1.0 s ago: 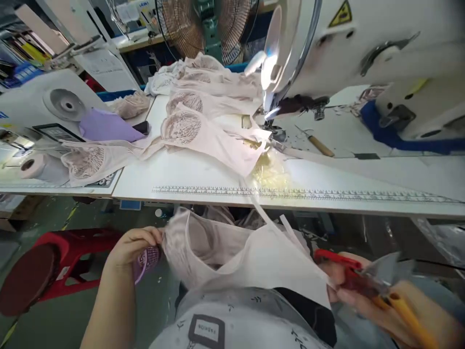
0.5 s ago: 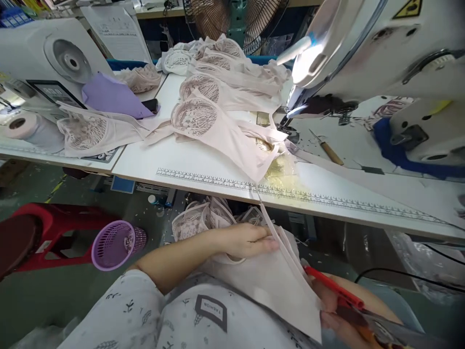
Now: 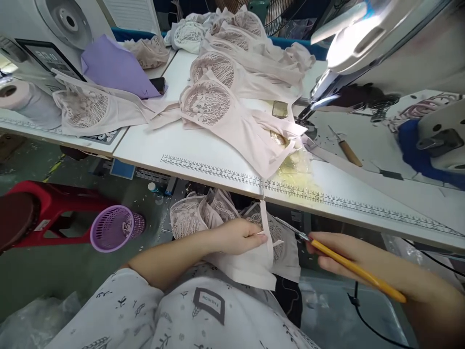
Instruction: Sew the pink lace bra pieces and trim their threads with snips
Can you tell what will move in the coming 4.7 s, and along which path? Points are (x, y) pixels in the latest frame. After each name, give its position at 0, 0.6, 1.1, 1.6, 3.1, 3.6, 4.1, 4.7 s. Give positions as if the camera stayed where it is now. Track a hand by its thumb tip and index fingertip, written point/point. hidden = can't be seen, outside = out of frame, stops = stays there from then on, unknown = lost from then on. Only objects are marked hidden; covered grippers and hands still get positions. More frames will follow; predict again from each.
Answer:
scissors with red and orange handles: (331, 254) (315, 233) (319, 256) hidden (310, 265) (328, 275) (330, 272) (317, 259)
pink lace bra: (247, 262) (239, 258) (281, 270) (275, 266) (280, 255) (280, 255) (294, 266) (281, 254)
left hand: (269, 239)/(246, 241) (261, 236)/(241, 240) (279, 244)/(287, 236) (286, 241)/(273, 243) (291, 233)/(278, 229) (267, 223)/(260, 223) (303, 258)/(291, 259) (298, 243)/(281, 245)
right hand: (314, 265)/(313, 258) (293, 245)/(312, 244) (296, 252)/(293, 256) unknown

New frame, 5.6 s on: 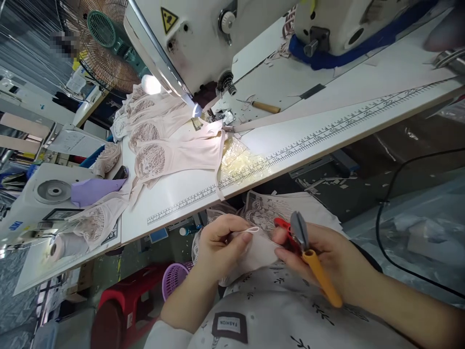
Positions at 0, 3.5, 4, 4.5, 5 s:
scissors with red and orange handles: (307, 252) (359, 209) (297, 166) (269, 147) (217, 140)
pink lace bra: (256, 252) (233, 226) (251, 245) (225, 251) (225, 251)
left hand: (250, 235)/(252, 236) (155, 256)/(159, 245) (228, 277)/(227, 260) (255, 323)/(259, 325) unknown
right hand: (274, 249)/(280, 253) (288, 207)/(301, 203) unknown

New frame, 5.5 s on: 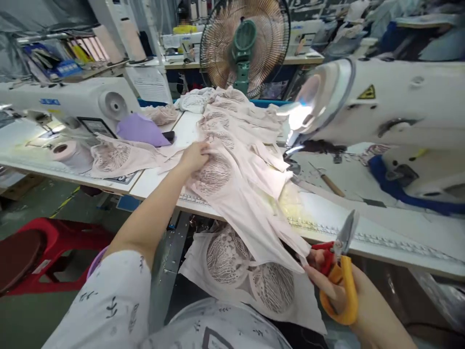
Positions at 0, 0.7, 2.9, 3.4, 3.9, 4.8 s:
scissors with red and orange handles: (339, 264) (342, 321) hidden hidden (349, 311) (336, 303)
pink lace bra: (236, 194) (247, 273) hidden hidden (289, 303) (287, 302)
left hand: (208, 157)/(210, 153) (208, 246)/(216, 247) unknown
right hand: (302, 265)/(313, 265) (312, 316)/(326, 324) unknown

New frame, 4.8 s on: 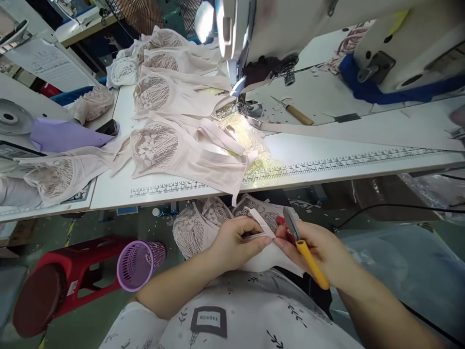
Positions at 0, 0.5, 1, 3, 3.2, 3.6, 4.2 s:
scissors with red and orange handles: (302, 246) (315, 253) (331, 264) hidden (312, 260) (316, 276) (316, 277)
pink lace bra: (265, 254) (270, 248) (270, 257) (282, 252) (275, 251) (271, 254) (268, 253)
left hand: (273, 241)/(263, 243) (266, 233)/(261, 236) (281, 243)/(272, 242) (290, 241)/(276, 250) (280, 236)/(270, 243) (276, 239)/(268, 248) (269, 237)/(263, 247)
right hand: (272, 237)/(288, 249) (292, 245)/(298, 252) (308, 288)/(297, 256) unknown

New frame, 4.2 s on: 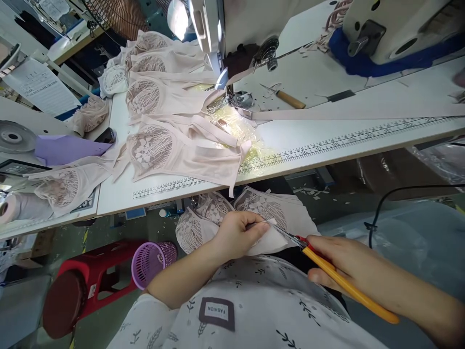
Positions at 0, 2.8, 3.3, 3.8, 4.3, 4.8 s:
scissors with red and orange handles: (320, 262) hidden hidden (319, 235) (283, 220) (274, 222)
pink lace bra: (267, 241) (235, 206) stops
pink lace bra: (178, 152) (184, 185) (239, 244) (244, 247) (239, 255) (240, 247)
left hand: (268, 226)/(263, 236) (99, 208)/(102, 208) (196, 235)/(209, 228) (246, 225)/(233, 237) (240, 231)/(225, 240) (241, 232)/(234, 238)

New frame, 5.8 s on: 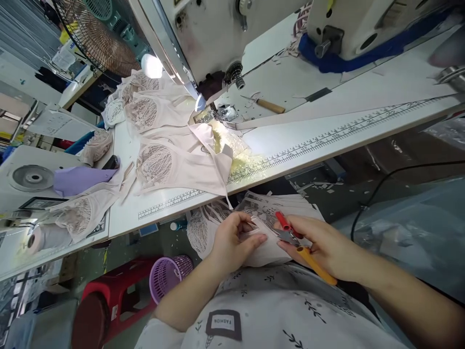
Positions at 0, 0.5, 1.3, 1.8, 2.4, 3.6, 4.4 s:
scissors with red and orange handles: (298, 245) (319, 241) (309, 235) (344, 251) (349, 245) (341, 256) hidden
pink lace bra: (265, 248) (263, 244) (272, 251) (271, 247) (300, 251) (287, 258) (284, 256)
left hand: (266, 237)/(253, 225) (251, 223)/(245, 230) (260, 236)/(258, 239) (252, 227)/(249, 232) (285, 247)/(294, 234) (293, 240)/(279, 245) (285, 236)/(276, 245)
right hand: (279, 243)/(287, 245) (287, 243)/(297, 240) (289, 247)/(285, 235) (304, 244)/(310, 251) (311, 236)/(322, 249) (326, 271)/(326, 266) unknown

